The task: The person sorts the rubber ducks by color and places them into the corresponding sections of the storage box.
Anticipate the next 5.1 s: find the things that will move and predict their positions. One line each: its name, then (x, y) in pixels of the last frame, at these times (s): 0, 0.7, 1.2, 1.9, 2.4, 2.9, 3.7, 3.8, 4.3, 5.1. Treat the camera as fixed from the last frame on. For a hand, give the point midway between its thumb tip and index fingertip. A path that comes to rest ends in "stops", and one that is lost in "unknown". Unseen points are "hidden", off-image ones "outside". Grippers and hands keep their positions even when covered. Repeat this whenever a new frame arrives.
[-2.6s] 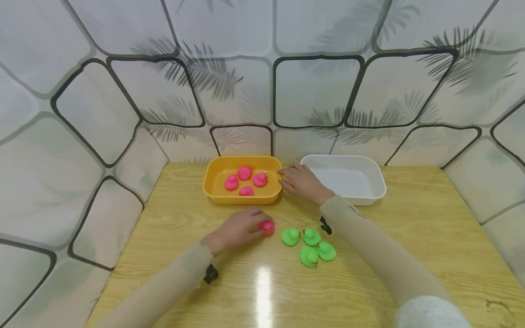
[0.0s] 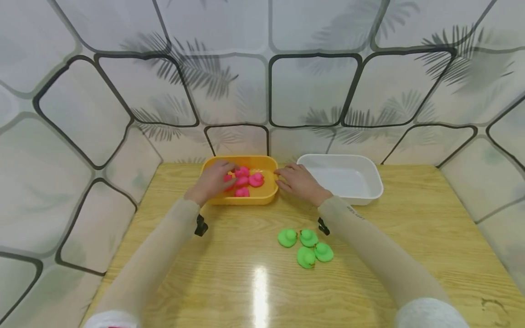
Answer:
green rubber duck: (324, 252) (324, 252) (324, 252) (324, 252) (324, 252) (324, 252) (324, 252) (324, 252) (327, 252) (338, 227)
left hand: (238, 175) (243, 185) (255, 190) (282, 190) (292, 187) (298, 184) (302, 182) stops
right hand: (276, 178) (275, 178) (280, 179) (303, 194) (323, 202) (328, 228) (321, 249) (321, 250) (324, 250) (337, 224)

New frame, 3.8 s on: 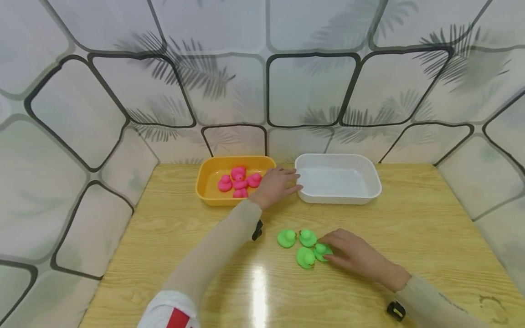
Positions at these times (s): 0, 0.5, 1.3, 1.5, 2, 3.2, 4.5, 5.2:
green rubber duck: (323, 252) (326, 253) (337, 227) (338, 217) (340, 192) (342, 166) (334, 180) (334, 180)
right hand: (320, 250) (324, 250) (336, 224) (337, 214) (339, 191) (340, 164) (340, 188) (325, 224)

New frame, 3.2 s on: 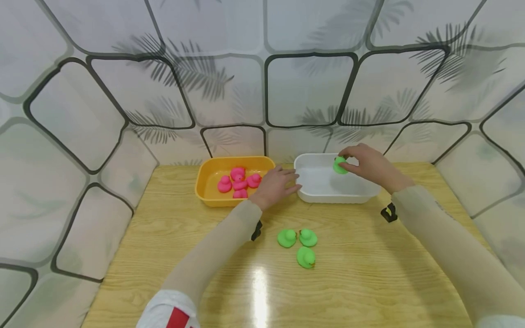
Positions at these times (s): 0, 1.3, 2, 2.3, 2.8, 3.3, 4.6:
green rubber duck: (341, 165) (333, 179) stops
green rubber duck: (306, 258) (306, 258) (306, 258) (306, 258) (306, 258) (307, 257) (322, 236)
right hand: (339, 163) (339, 187) (324, 223) (319, 239) (309, 258) (306, 261) (324, 239)

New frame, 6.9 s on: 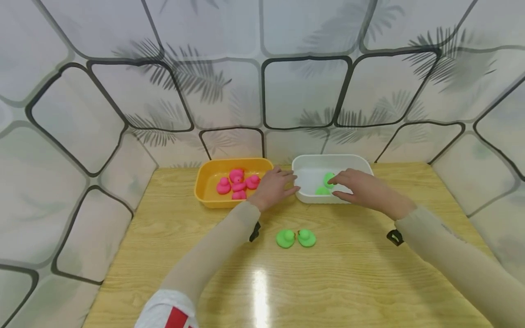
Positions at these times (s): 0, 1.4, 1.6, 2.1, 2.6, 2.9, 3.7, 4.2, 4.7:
green rubber duck: (307, 238) (307, 238) (306, 237) (311, 241) (325, 241) (336, 230) (358, 180) (359, 167) (338, 180)
right hand: (332, 191) (305, 234) (304, 235) (308, 239) (321, 237) (334, 227) (356, 179) (356, 165) (356, 166)

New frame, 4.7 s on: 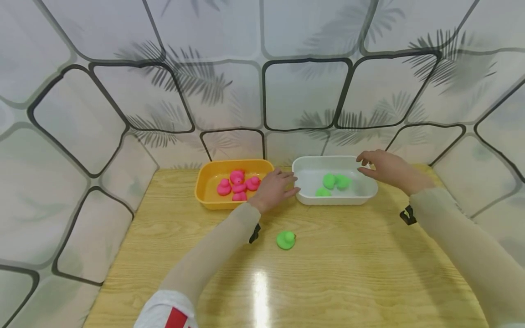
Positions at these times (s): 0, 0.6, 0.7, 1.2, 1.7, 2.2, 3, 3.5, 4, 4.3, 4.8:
green rubber duck: (285, 241) (285, 241) (285, 241) (285, 241) (285, 241) (285, 241) (290, 245) (309, 240) (330, 218) (338, 204) (349, 184)
right hand: (357, 167) (346, 189) (343, 193) (322, 210) (301, 230) (289, 238) (293, 244) (312, 239) (332, 217) (341, 204) (351, 185)

